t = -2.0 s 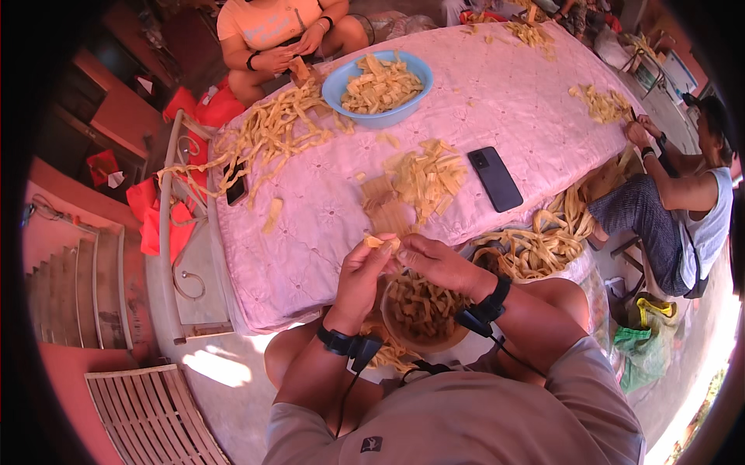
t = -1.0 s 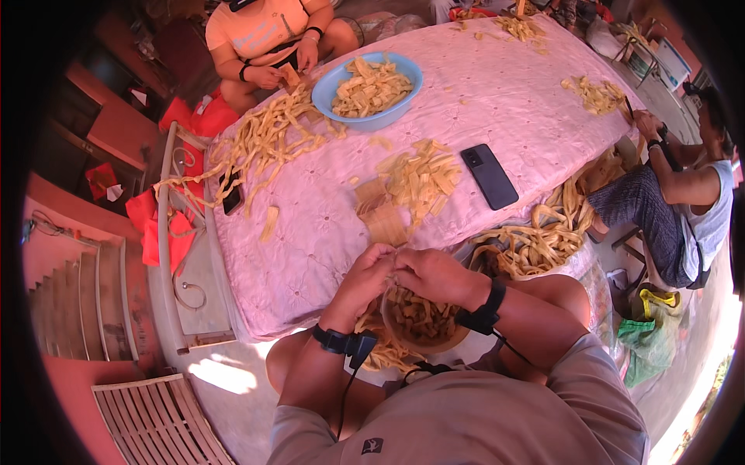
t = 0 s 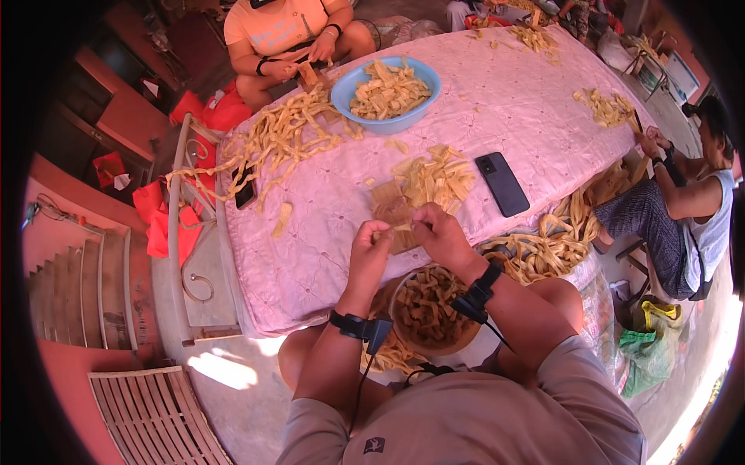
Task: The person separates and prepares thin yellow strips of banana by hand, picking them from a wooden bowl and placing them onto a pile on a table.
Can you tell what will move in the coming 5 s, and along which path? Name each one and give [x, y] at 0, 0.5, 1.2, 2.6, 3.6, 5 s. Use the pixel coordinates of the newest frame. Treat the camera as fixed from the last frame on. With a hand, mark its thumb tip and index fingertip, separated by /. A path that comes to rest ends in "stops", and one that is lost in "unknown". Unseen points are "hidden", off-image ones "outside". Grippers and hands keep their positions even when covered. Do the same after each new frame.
thin yellow strip: [402, 228] [403, 234] [421, 241] [399, 264] stops
left hand: [391, 234]/[389, 229] [385, 235]/[383, 233] [433, 286]/[439, 279] [388, 267]/[403, 265] [402, 262]/[415, 247] [395, 249]/[402, 240]
right hand: [417, 226]/[418, 221] [422, 228]/[423, 222] [420, 245]/[414, 230] [414, 259]/[408, 256] [414, 247]/[411, 255] [413, 261]/[418, 256]

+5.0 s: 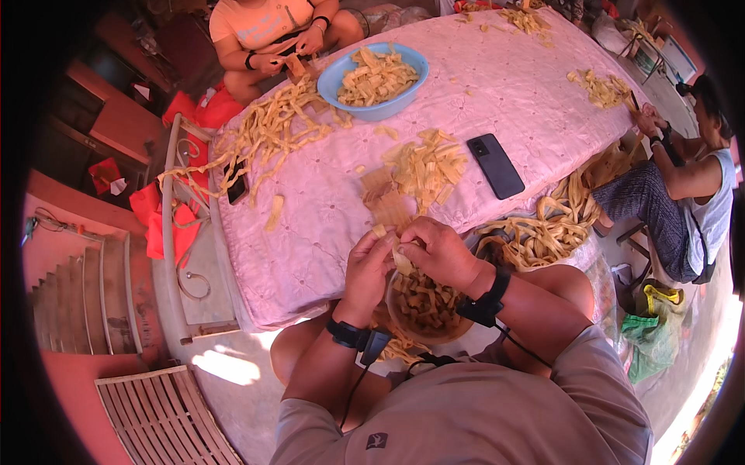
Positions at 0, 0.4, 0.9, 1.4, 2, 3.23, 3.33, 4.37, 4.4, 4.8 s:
thin yellow strip: [393, 248] [399, 242] [404, 243] [400, 248] [399, 251] [392, 241] [396, 241] [397, 268] [396, 267] [394, 237]
left hand: [387, 236]/[394, 226] [404, 249]/[409, 240] [410, 248]/[418, 241] [399, 254]/[401, 241] [394, 258]/[399, 238] [390, 244]/[398, 234] [383, 243]/[392, 231] [392, 247]/[396, 245] [391, 247]/[395, 245] [381, 230]/[381, 226]
right hand: [405, 247]/[410, 242] [410, 244]/[410, 239] [418, 242]/[409, 225] [409, 254]/[398, 226] [414, 249]/[409, 240] [407, 244]/[406, 246] [408, 248]/[407, 254] [410, 271]/[415, 270] [410, 272]/[416, 271] [407, 239]/[414, 241]

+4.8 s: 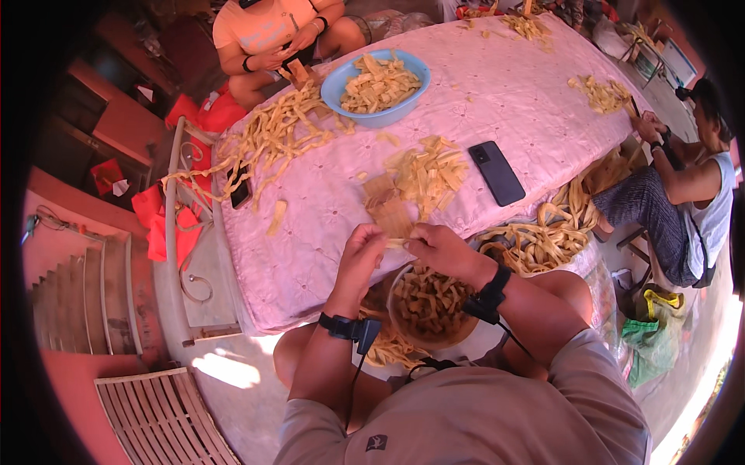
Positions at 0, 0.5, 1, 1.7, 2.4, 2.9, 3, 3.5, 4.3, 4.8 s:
thin yellow strip: [396, 243] [395, 223] [399, 231] [412, 238] hidden hidden hidden hidden hidden hidden
long thin yellow strip: hidden hidden hidden hidden hidden hidden hidden hidden [454, 308] [441, 317]
left hand: [382, 236]/[383, 233] [385, 227]/[385, 222] [379, 234]/[380, 231] [403, 271]/[403, 265] [379, 296]/[380, 287] [334, 308]/[333, 303] [337, 307]/[336, 302] [332, 306]/[331, 301] [337, 314]/[335, 311] [438, 327]/[437, 284]
right hand: [408, 245]/[415, 247] [410, 218]/[410, 212] [417, 224]/[419, 221] [424, 245]/[423, 230] [455, 280]/[452, 273] [456, 285]/[457, 277] [460, 288]/[461, 282] [460, 298]/[460, 295] [467, 305]/[462, 299] [462, 314]/[452, 312]

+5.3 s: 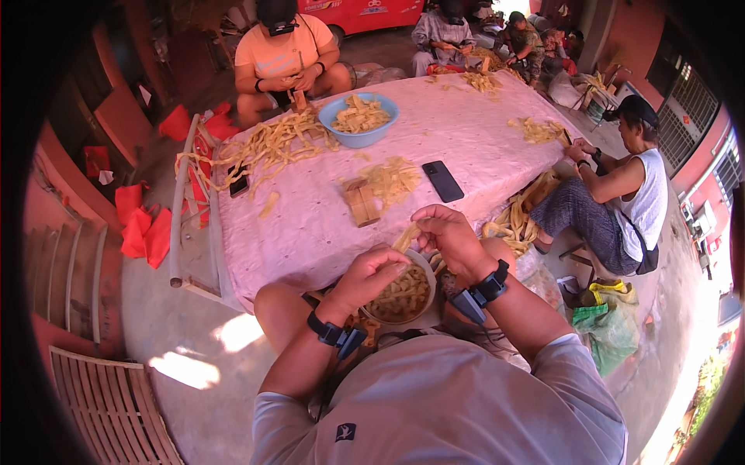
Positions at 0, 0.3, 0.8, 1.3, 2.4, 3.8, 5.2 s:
long thin yellow strip: [406, 238] [396, 249] [390, 260] [383, 265] [399, 261] [386, 252] [372, 234]
left hand: [400, 265]/[404, 265] [386, 247]/[395, 252] [386, 255]/[402, 252] [381, 262]/[398, 263] [394, 261]/[406, 254] [383, 241]/[391, 235] [374, 233]/[381, 231]
right hand: [422, 222]/[415, 220] [411, 243]/[405, 240] [391, 258]/[384, 256] [397, 257]/[391, 255] [398, 251]/[396, 256] [395, 240]/[397, 234] [382, 225]/[370, 214]

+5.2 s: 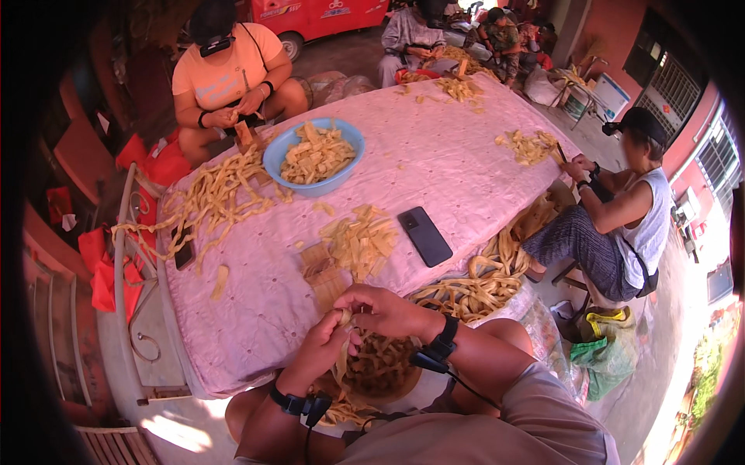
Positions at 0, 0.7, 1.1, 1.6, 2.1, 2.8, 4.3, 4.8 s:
long thin yellow strip: [345, 329] [339, 331] [332, 324] [333, 316] [342, 311] [341, 311] [333, 329] [335, 296]
left hand: [347, 325]/[355, 319] [344, 326]/[351, 321] [332, 314]/[333, 307] [328, 315]/[327, 305] [341, 324]/[328, 285] [347, 321]/[351, 312] [325, 310]/[327, 305] [320, 292]/[319, 288]
right hand: [356, 319]/[340, 307] [350, 323]/[333, 289] [347, 316]/[339, 281] [347, 313]/[342, 285] [355, 290]/[361, 293] [346, 310]/[353, 309] [340, 326]/[343, 326] [347, 295]/[351, 296]

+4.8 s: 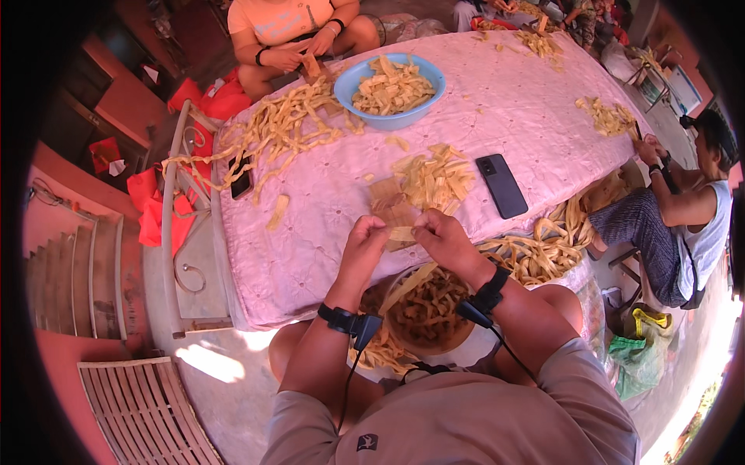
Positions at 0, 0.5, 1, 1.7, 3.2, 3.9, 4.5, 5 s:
long thin yellow strip: [402, 235] [400, 224] [418, 217] [411, 247] [400, 245] [397, 276] [400, 263] [398, 261]
left hand: [386, 229]/[386, 225] [388, 224]/[389, 222] [379, 225]/[382, 224] [395, 245]/[397, 247] [396, 256]/[403, 247] [398, 262]/[413, 263] [396, 258]/[409, 263] [396, 264]/[405, 263]
right hand: [414, 235]/[419, 237] [416, 223]/[418, 217] [418, 227]/[422, 215] [405, 256]/[407, 246] [417, 247]/[411, 244] [402, 261]/[402, 262] [411, 256]/[403, 256] [419, 250]/[419, 246]

